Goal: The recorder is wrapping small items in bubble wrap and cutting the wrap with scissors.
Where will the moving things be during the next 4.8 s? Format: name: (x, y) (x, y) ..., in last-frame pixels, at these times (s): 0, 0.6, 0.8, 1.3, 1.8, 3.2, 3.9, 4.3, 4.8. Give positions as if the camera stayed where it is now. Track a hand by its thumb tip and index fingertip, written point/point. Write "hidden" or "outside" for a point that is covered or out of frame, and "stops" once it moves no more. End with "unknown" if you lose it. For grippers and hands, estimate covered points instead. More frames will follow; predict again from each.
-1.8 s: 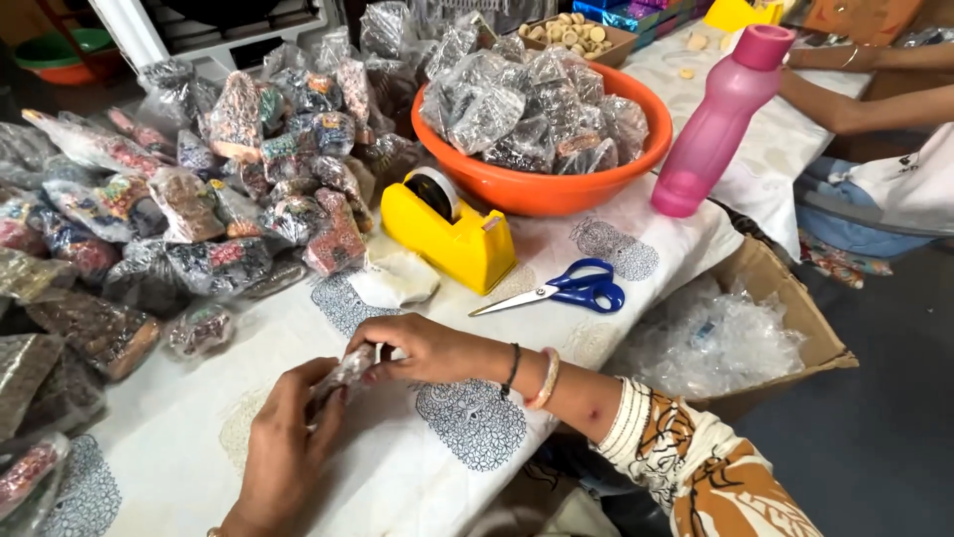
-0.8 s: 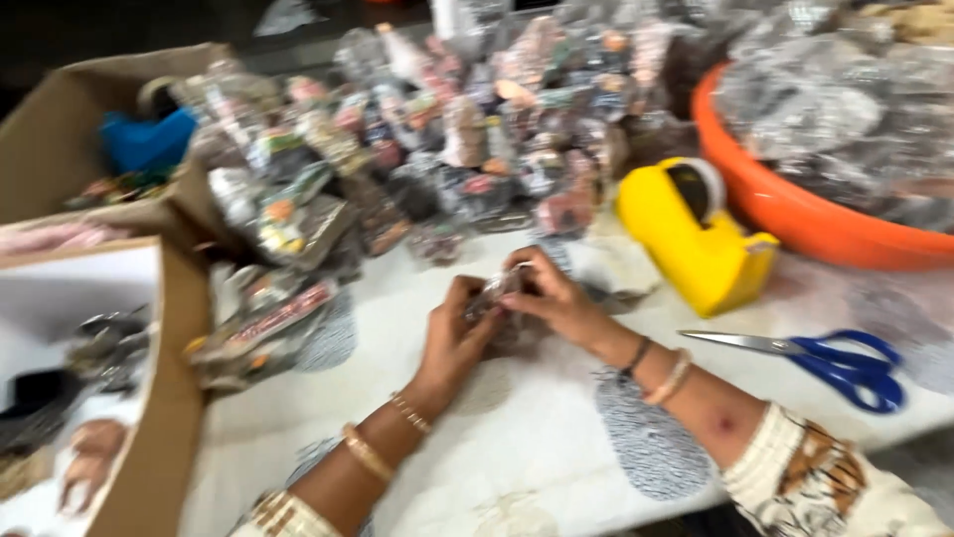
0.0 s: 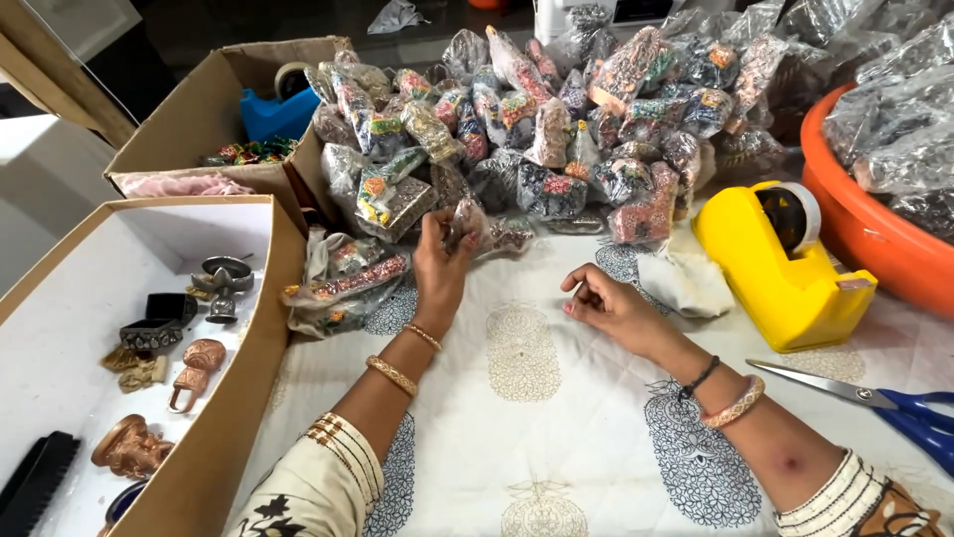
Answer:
small green-pink plastic-wrapped item: (508, 237) (508, 237) (508, 237) (508, 233) (535, 235) (623, 236) (565, 236) (503, 207) (502, 209)
left hand: (470, 238)/(456, 219) (462, 239)/(451, 215) (462, 231)/(444, 209) (511, 243)/(506, 216) (536, 243)/(528, 224) (629, 335)/(634, 332) (578, 269)/(567, 211) (503, 228)/(524, 183) (518, 223)/(517, 181)
right hand: (568, 310)/(567, 295) (562, 310)/(566, 295) (563, 311)/(566, 296) (559, 315)/(562, 297) (577, 288)/(585, 257) (621, 251)/(632, 213) (602, 263)/(600, 246) (595, 268)/(595, 255) (588, 278)/(590, 262)

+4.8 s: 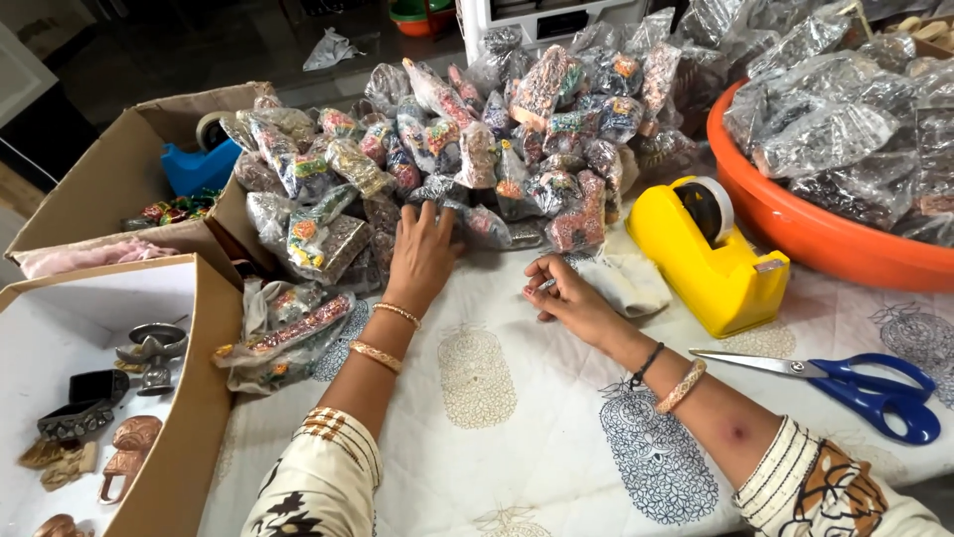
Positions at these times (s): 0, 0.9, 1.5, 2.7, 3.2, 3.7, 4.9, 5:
dark blue floral item in clear wrap: (480, 225) (506, 212) (520, 285) (510, 319) (510, 321) (507, 323) (503, 325) (510, 321)
left hand: (456, 250)/(447, 210) (503, 237)/(506, 195) (513, 301)/(519, 283) (506, 313)/(501, 290) (507, 315)/(503, 303) (511, 318)/(514, 296) (506, 314)/(503, 302) (506, 306)/(503, 299)
right hand: (529, 293)/(530, 277) (528, 295)/(530, 281) (538, 279)/(527, 265) (527, 303)/(521, 288) (519, 312)/(519, 276) (525, 304)/(525, 287) (520, 305)/(518, 277) (528, 291)/(525, 271)

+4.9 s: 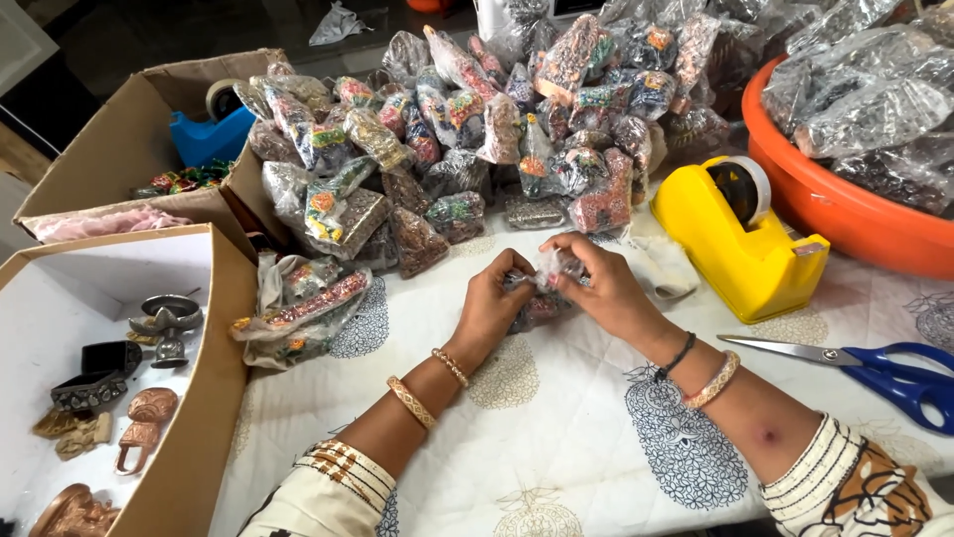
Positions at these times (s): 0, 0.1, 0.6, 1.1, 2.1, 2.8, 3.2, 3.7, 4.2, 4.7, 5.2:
dark blue floral item in clear wrap: (541, 297) (548, 292) (546, 300) (525, 321) (518, 316) (515, 317) (518, 322) (501, 313) (504, 306) (510, 299) (525, 300)
left hand: (532, 290)/(529, 277) (533, 281)/(530, 273) (522, 256)/(520, 249) (526, 313)/(520, 256) (530, 298)/(517, 263) (540, 298)/(521, 274) (542, 301)/(522, 266) (521, 281)/(514, 272) (510, 262)/(497, 244) (495, 285)/(481, 266) (515, 291)/(511, 274)
right hand: (549, 280)/(547, 251) (557, 266)/(554, 245) (545, 280)/(554, 263) (560, 256)/(563, 249) (567, 281)/(566, 241) (879, 370)/(874, 347) (805, 377)/(808, 351) (532, 293)/(542, 264) (513, 292)/(514, 260) (524, 281)/(526, 269) (532, 283)/(540, 256)

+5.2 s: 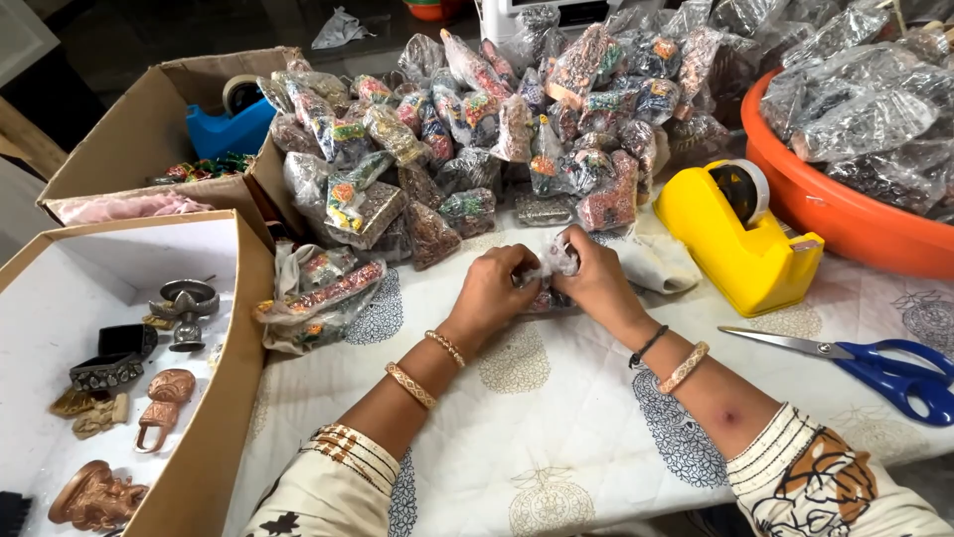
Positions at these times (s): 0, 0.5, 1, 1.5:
left hand: (535, 282)/(532, 265) (534, 299)/(535, 285) (520, 272)/(517, 270) (529, 284)/(523, 270)
right hand: (552, 275)/(560, 248) (552, 269)/(545, 273) (543, 282)/(540, 275) (540, 295)/(534, 280)

